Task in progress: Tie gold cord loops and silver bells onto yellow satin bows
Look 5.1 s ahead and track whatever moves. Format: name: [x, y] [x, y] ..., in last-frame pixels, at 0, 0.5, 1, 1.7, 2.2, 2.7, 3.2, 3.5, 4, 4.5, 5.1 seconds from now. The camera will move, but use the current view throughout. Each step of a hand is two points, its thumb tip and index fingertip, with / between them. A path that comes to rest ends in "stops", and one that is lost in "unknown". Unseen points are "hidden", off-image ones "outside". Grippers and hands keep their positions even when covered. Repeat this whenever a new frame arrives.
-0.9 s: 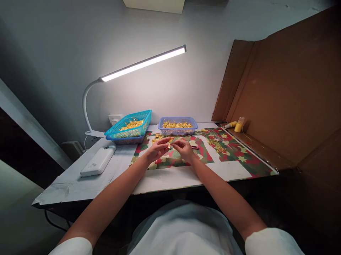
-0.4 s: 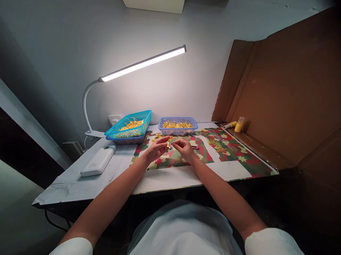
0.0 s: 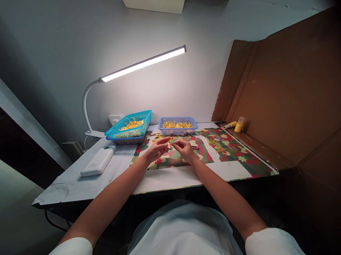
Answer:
yellow satin bow: [170, 142] [172, 142] [171, 141] [172, 143] [171, 148] [173, 154] stops
small silver bell: hidden hidden hidden hidden hidden [167, 149] [170, 146] [170, 145] stops
gold cord loop: hidden hidden hidden hidden [206, 131] [199, 131] [172, 145] stops
left hand: [169, 145]/[170, 139] [171, 147]/[171, 140] [170, 146]/[170, 137] [174, 148]/[174, 139] [171, 150]/[170, 146] [167, 151]/[167, 147] [171, 144]/[171, 145] stops
right hand: [171, 144]/[172, 146] [171, 144]/[173, 148] [171, 143]/[172, 146] [171, 145]/[171, 147] [211, 125]/[208, 127] [204, 126]/[202, 128] [172, 146]/[172, 147] [171, 147]/[171, 148] [170, 147]/[173, 145] [169, 147]/[171, 147] [171, 145]/[171, 148]

